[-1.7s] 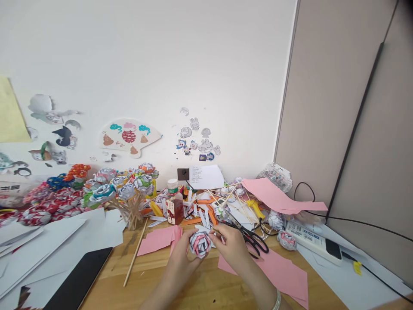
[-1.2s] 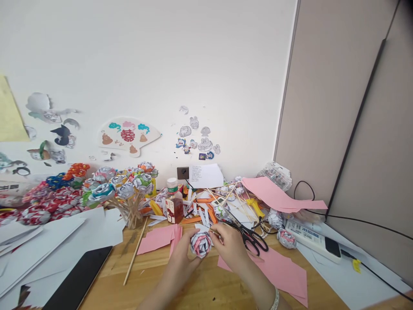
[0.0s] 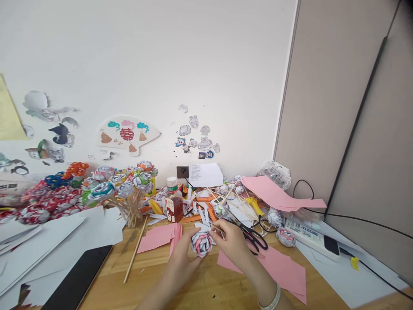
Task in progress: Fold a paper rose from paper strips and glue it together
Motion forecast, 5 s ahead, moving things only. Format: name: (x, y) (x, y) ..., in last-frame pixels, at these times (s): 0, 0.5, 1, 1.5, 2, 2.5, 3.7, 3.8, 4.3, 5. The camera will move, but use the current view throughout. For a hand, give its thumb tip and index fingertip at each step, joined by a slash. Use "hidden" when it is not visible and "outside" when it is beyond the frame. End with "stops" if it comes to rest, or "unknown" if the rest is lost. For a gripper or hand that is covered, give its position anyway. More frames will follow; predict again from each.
right hand: (213, 231)/(212, 234) (213, 232)/(211, 235) (213, 230)/(209, 234) (214, 233)/(207, 235) (212, 231)/(208, 233) (213, 232)/(212, 232) (212, 231)/(210, 237) (211, 230)/(210, 237) (209, 234)/(207, 241) (211, 234)/(208, 234)

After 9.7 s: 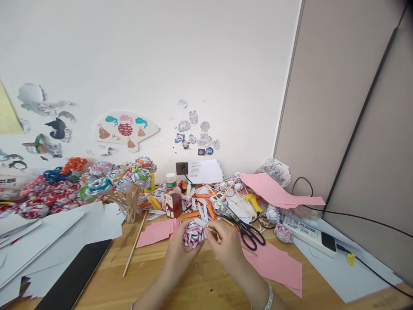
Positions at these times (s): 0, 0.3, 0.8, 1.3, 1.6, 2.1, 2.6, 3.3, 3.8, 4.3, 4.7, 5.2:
left hand: (199, 237)/(194, 222) (197, 241)/(196, 225) (195, 240)/(196, 225) (194, 241)/(196, 224) (195, 240)/(197, 223) (190, 245)/(202, 227) (191, 246)/(204, 227) (194, 244)/(202, 227) (195, 245)/(201, 226) (198, 246)/(201, 225) (202, 241)/(201, 221) (189, 228)/(198, 218)

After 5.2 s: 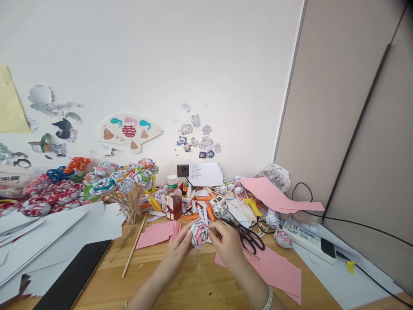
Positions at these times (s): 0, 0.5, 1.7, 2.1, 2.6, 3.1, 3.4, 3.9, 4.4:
pink and white paper rose: (200, 234) (200, 241) (200, 244) (198, 241) (198, 242) (198, 242) (199, 245) (197, 249) (196, 248)
left hand: (190, 230)/(198, 220) (196, 231)/(205, 225) (198, 233)/(206, 229) (195, 230)/(204, 225) (198, 231)/(205, 227) (196, 230)/(204, 227) (199, 232)/(205, 235) (202, 234)/(205, 242) (200, 231)/(202, 242)
right hand: (211, 229)/(207, 234) (209, 229)/(205, 235) (207, 234)/(205, 237) (208, 236)/(203, 237) (208, 235)/(205, 237) (211, 233)/(205, 233) (208, 236)/(204, 239) (203, 241)/(204, 244) (206, 241)/(200, 239)

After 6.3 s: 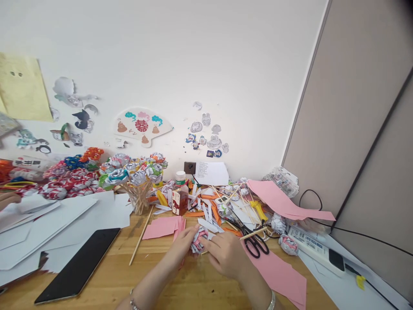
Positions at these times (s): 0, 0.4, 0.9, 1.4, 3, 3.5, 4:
left hand: (202, 224)/(204, 234) (203, 225)/(204, 234) (201, 223)/(205, 233) (202, 224)/(205, 233) (198, 220)/(202, 226) stops
right hand: (209, 250)/(199, 240) (208, 249)/(198, 240) (210, 250)/(201, 241) (210, 251)/(198, 240) (211, 248)/(198, 237) (216, 243)/(203, 229) (214, 247)/(200, 234)

